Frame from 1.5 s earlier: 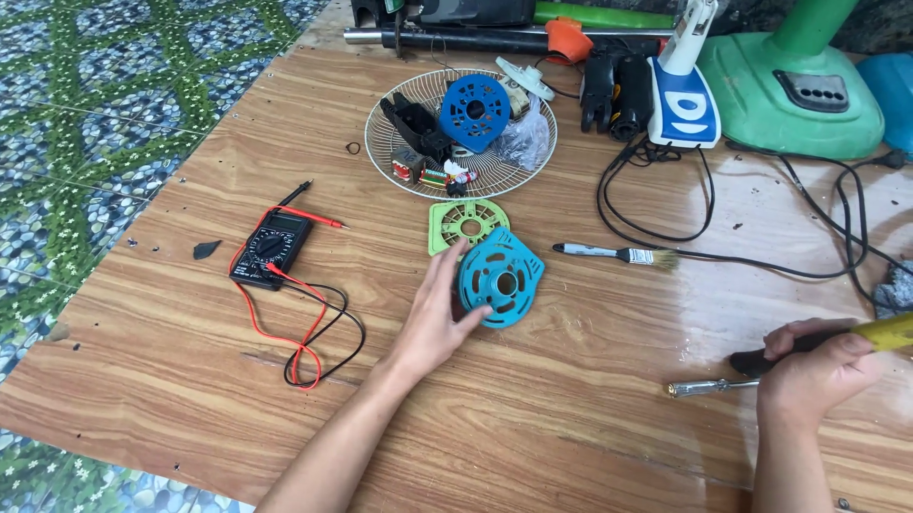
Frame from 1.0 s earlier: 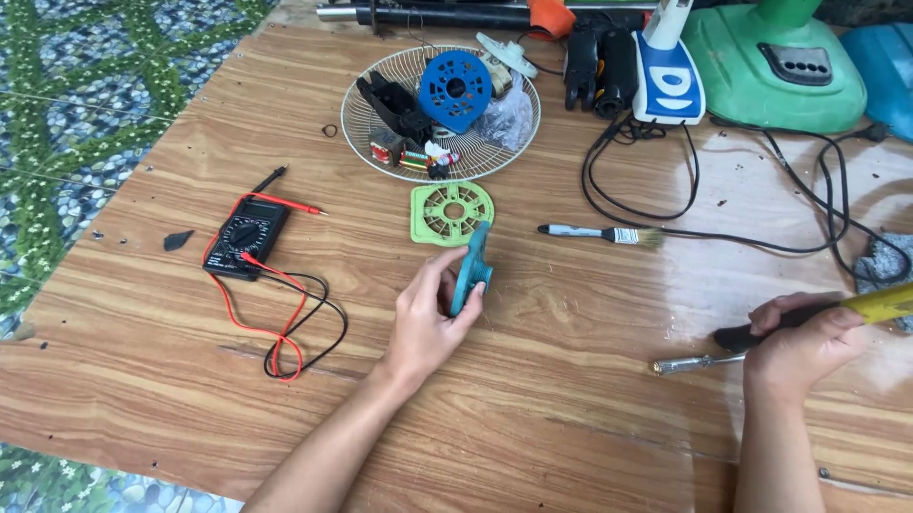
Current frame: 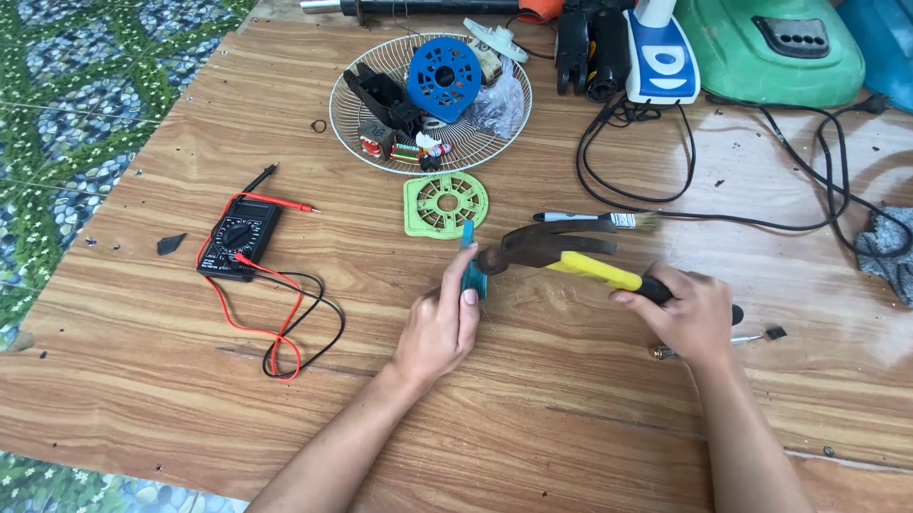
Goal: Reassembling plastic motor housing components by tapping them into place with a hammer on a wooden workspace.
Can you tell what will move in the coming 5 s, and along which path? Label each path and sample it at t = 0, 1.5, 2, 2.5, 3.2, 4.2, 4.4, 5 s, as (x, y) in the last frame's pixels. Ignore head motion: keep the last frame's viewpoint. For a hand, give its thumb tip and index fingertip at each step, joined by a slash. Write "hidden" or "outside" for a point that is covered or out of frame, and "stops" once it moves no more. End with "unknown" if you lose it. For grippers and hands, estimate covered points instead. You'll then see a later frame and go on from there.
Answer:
claw hammer with yellow and black handle: (606, 274) (877, 272) (890, 281) (705, 253) (598, 288) (844, 266) (890, 277) (872, 275)
left hand: (467, 294)/(477, 248) (458, 284)/(458, 240) (460, 284)/(460, 240) (458, 284)/(456, 241) (454, 285)/(468, 234) (477, 292)/(472, 242) (482, 293)/(477, 244) (475, 286)/(469, 240)
right hand: (613, 289)/(652, 293) (878, 290)/(792, 285) (891, 300)/(805, 291) (691, 269)/(687, 276) (606, 302)/(647, 301) (829, 285)/(758, 287) (879, 301)/(791, 291) (855, 301)/(779, 291)

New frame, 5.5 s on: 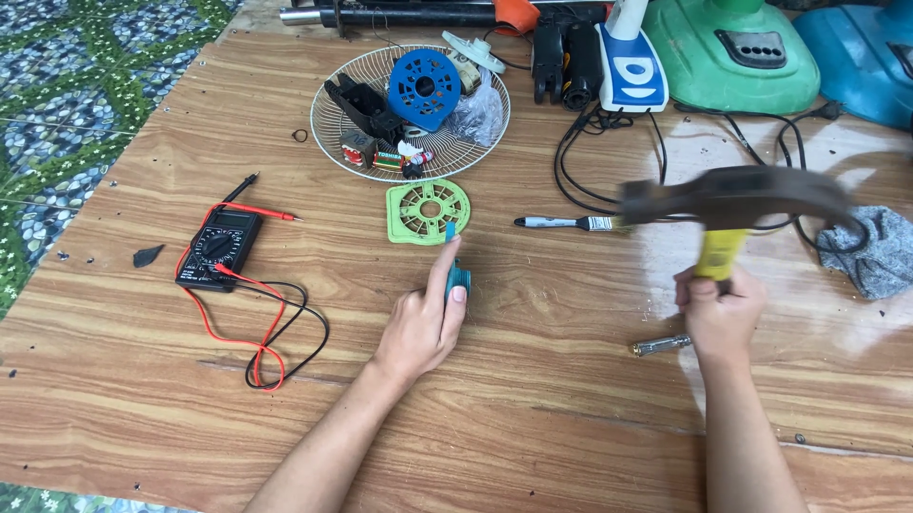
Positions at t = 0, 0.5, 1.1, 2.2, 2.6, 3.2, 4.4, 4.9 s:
teal motor housing cover: (455, 274) (447, 263) (442, 267) (448, 268) (454, 268) (450, 266) stops
claw hammer with yellow and black handle: (718, 259) (578, 282) (575, 289) (844, 281) (864, 287) (782, 261) (577, 280) (773, 248)
left hand: (455, 287)/(446, 237) (448, 287)/(456, 235) (448, 293)/(454, 243) (445, 288)/(427, 229) (450, 279)/(437, 230) (446, 279)/(432, 231) (439, 284)/(437, 232) (437, 280)/(424, 234)
right hand: (698, 269)/(682, 284) (583, 297)/(619, 293) (580, 304)/(618, 299) (846, 293)/(768, 290) (870, 308)/(794, 292) (770, 274)/(716, 283) (579, 294)/(620, 295) (763, 257)/(711, 283)

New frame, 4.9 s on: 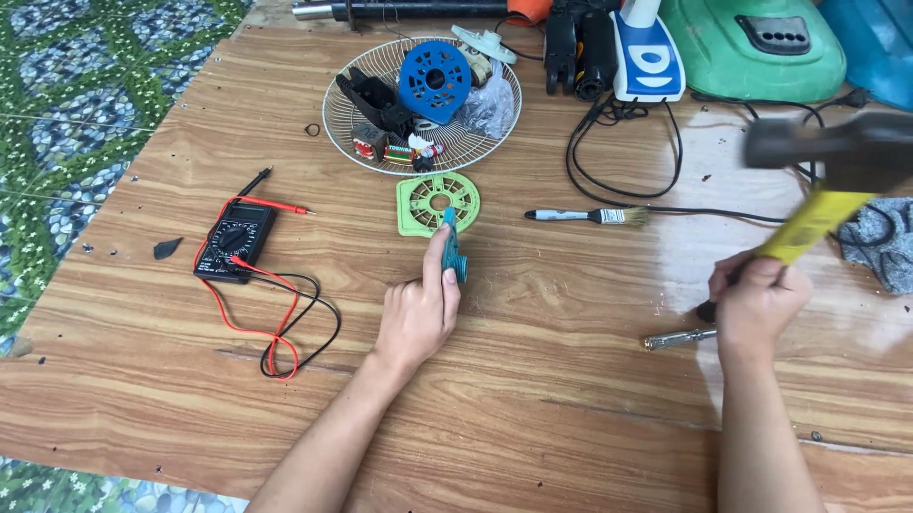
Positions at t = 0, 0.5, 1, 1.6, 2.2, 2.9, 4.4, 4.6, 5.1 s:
claw hammer with yellow and black handle: (792, 239) (897, 278) (866, 262) (666, 250) (581, 275) (586, 270) (822, 225) (861, 240) (704, 249)
right hand: (781, 248)/(726, 276) (912, 301)/(826, 283) (865, 282)/(783, 278) (656, 272)/(667, 279) (585, 291)/(626, 290) (587, 285)/(628, 285) (746, 226)/(735, 261) (776, 232)/(759, 267) (672, 259)/(683, 277)

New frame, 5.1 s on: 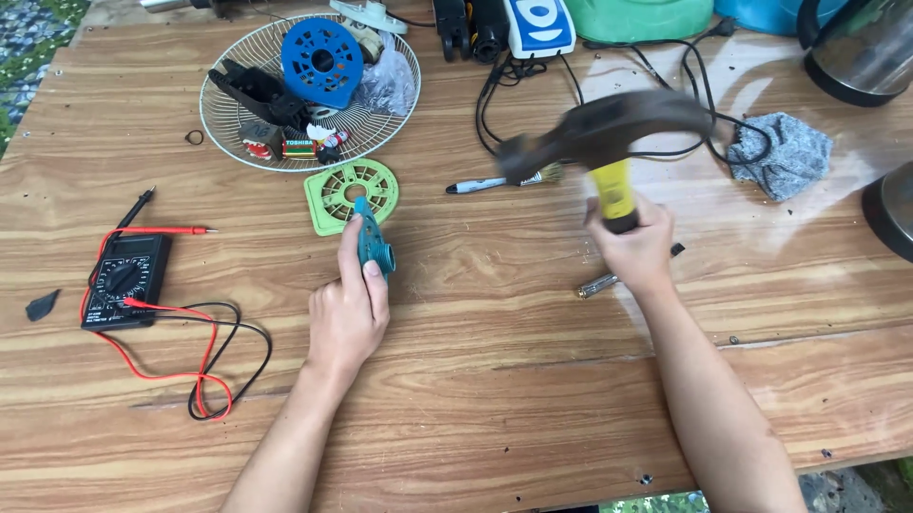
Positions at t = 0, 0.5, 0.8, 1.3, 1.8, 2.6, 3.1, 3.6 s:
teal motor housing cover: (372, 245) (367, 246) (367, 247) (364, 250) (378, 251) (345, 251) (321, 260) (321, 260)
claw hammer with yellow and black handle: (615, 195) (501, 243) (502, 244) (500, 255) (515, 271) (511, 277) (472, 277) (474, 268)
left hand: (373, 267)/(360, 211) (370, 271)/(357, 219) (369, 272)/(357, 219) (366, 275)/(354, 220) (367, 273)/(349, 223) (303, 252)/(284, 234) (432, 313)/(424, 280) outside/(820, 465)
right hand: (589, 209)/(602, 224) (529, 239)/(548, 242) (526, 243)/(547, 245) (527, 262)/(538, 249) (537, 268)/(548, 257) (535, 263)/(543, 258) (510, 270)/(521, 259) (511, 264)/(527, 255)

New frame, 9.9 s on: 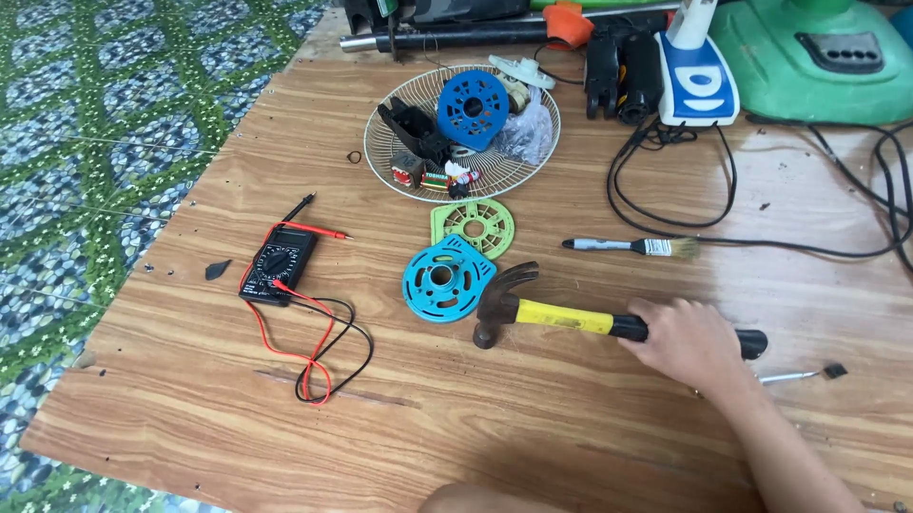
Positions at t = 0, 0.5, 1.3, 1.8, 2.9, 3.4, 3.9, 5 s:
teal motor housing cover: (447, 279) (447, 279) (447, 279) (456, 267) (391, 242) (373, 245) stops
claw hammer with yellow and black handle: (599, 322) (598, 319) (587, 312) (596, 328) (880, 290) (744, 308) (689, 313) (650, 255)
light green plastic motor cover: (472, 228) (472, 228) (472, 228) (472, 228) (472, 228) (482, 252) (500, 275) (495, 271)
left hand: (397, 504)/(389, 452) (381, 425)/(365, 377) (425, 316)/(386, 263) (475, 315)/(421, 229) (420, 258)/(384, 199) (478, 289)/(462, 253) (498, 316)/(478, 277) (492, 311)/(471, 277)
right hand: (625, 333)/(635, 318) (615, 328)/(626, 305) (612, 336)/(618, 319) (629, 345)/(631, 320) (806, 289)/(811, 317) (726, 387)/(710, 350) (656, 364)/(652, 347) (648, 272)/(661, 272)

